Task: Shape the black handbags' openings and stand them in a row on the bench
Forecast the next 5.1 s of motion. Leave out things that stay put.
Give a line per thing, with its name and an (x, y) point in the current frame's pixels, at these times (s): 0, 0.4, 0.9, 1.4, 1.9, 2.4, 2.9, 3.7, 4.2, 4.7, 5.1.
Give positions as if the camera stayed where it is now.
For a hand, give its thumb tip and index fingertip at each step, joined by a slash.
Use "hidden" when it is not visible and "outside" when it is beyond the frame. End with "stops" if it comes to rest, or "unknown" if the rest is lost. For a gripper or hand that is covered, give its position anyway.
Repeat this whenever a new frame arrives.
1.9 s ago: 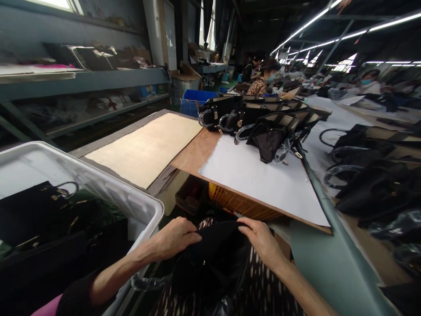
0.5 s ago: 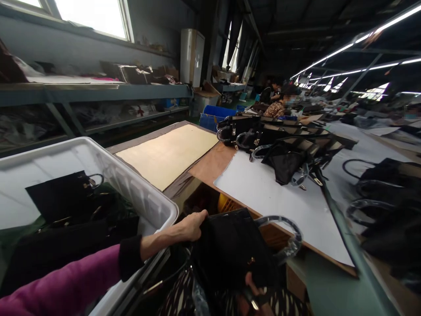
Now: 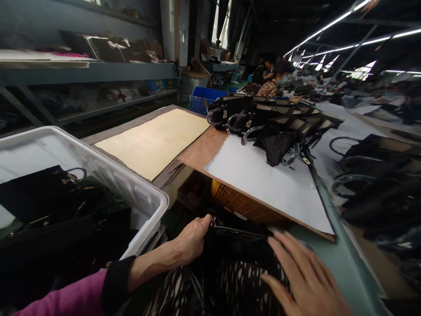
black handbag with plastic-wrapped handles: (236, 256) (233, 248) (225, 250) (230, 245) (231, 245) (228, 242) (231, 244) (228, 241) (230, 245) (224, 244) (230, 243)
left hand: (197, 243)/(211, 232) (196, 218)/(214, 208) (193, 228)/(209, 217) (205, 221)/(209, 218) (210, 225)/(210, 229) (210, 215)/(209, 217) (214, 227)/(215, 235) (217, 247)/(231, 231) (238, 238)/(239, 240) (230, 247)/(230, 245) (232, 242)/(224, 242)

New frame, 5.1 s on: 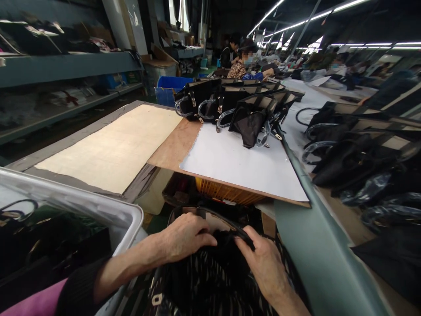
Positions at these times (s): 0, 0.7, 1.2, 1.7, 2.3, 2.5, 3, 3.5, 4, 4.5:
black handbag with plastic-wrapped handles: (214, 244) (216, 244) (214, 241) (215, 241) (213, 240) (214, 239) (213, 236) (211, 237) (213, 234) (212, 233)
left hand: (214, 245)/(207, 245) (195, 217)/(196, 222) (196, 212)/(196, 217) (197, 213)/(195, 217) (197, 215)/(197, 218) (198, 214)/(196, 218) (199, 217)/(199, 224) (200, 212)/(199, 216) stops
right hand: (239, 235)/(240, 240) (239, 240)/(241, 237) (238, 233)/(239, 225) (240, 229)/(239, 229) (231, 219)/(231, 223) (230, 217)/(231, 224) (228, 224)/(228, 216) (224, 216)/(228, 223) (226, 214)/(227, 219) (219, 213)/(221, 217)

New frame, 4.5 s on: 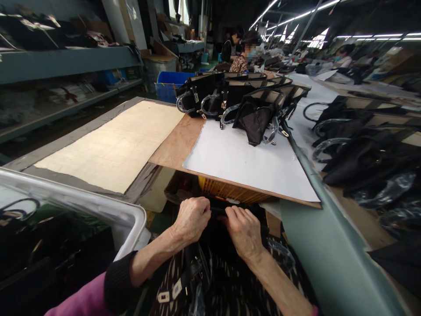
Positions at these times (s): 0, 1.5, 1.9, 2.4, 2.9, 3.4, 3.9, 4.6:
black handbag with plastic-wrapped handles: (218, 235) (227, 238) (226, 236) (233, 237) (225, 236) stops
left hand: (206, 212)/(206, 217) (203, 213)/(202, 217) (210, 210)/(217, 209) (224, 215)/(231, 221) (206, 214)/(209, 216) (200, 211)/(206, 212) (201, 210)/(205, 216) (206, 213)/(209, 222)
right hand: (225, 215)/(227, 219) (251, 220)/(252, 232) (250, 222)/(248, 232) (248, 221)/(243, 223) (246, 224)/(243, 223) (244, 221)/(242, 221) (243, 218)/(241, 219) (241, 213)/(239, 214)

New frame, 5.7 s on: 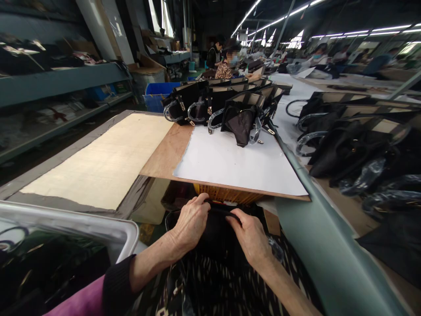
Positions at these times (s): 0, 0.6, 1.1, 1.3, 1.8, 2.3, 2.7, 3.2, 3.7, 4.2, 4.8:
black handbag with plastic-wrapped handles: (216, 235) (218, 238) (214, 239) (212, 237) (212, 237) (212, 238) (211, 239) (202, 242) (202, 243) (196, 242) (192, 243)
left hand: (204, 212)/(210, 216) (210, 219)/(215, 226) (201, 215)/(207, 218) (200, 214)/(205, 218) (202, 215)/(205, 218) (202, 215)/(206, 218) (203, 216)/(207, 219) (178, 225)/(187, 208) (175, 218)/(184, 217) (181, 216)/(186, 221) (184, 216)/(188, 220)
right hand: (230, 217)/(227, 218) (230, 218)/(228, 222) (229, 221)/(225, 218) (226, 221)/(222, 212) (225, 218)/(222, 220) (221, 216)/(221, 221) (218, 215)/(217, 221) (218, 214)/(221, 222) (220, 214)/(223, 220) (207, 213)/(209, 218) (200, 211)/(201, 218)

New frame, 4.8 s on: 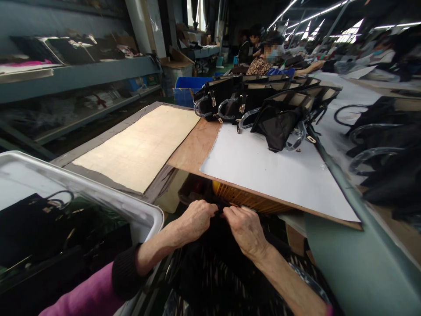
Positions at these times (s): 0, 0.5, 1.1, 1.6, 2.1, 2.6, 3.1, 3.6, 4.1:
black handbag with plastic-wrapped handles: (217, 244) (227, 253) (237, 290) (235, 285) (238, 284) (246, 281) (245, 275) (243, 276) (235, 277)
left hand: (210, 214)/(213, 220) (215, 231)/(214, 201) (197, 291)/(204, 279) (205, 269)/(207, 272) (202, 259)/(205, 270) (213, 249)/(224, 236) (226, 237)/(226, 239) (226, 237)/(225, 238) (223, 233)/(217, 242)
right hand: (228, 213)/(227, 220) (223, 219)/(225, 224) (257, 240)/(264, 250) (257, 239)/(269, 251) (260, 242)/(273, 252) (256, 249)/(276, 256) (251, 248)/(270, 256) (244, 246)/(262, 256) (236, 239)/(243, 243)

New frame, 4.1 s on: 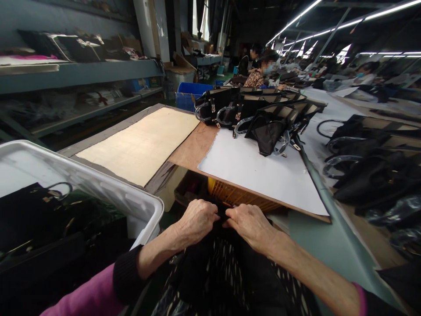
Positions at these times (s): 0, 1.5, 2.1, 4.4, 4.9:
black handbag with plastic-wrapped handles: (224, 249) (209, 260) (211, 261) hidden hidden
left hand: (216, 217)/(211, 224) (204, 219)/(193, 225) (182, 251)/(176, 265) unknown
right hand: (226, 221)/(232, 225) (214, 214)/(218, 219) (215, 216)/(221, 223) (292, 129)/(304, 125) (289, 127)/(292, 123)

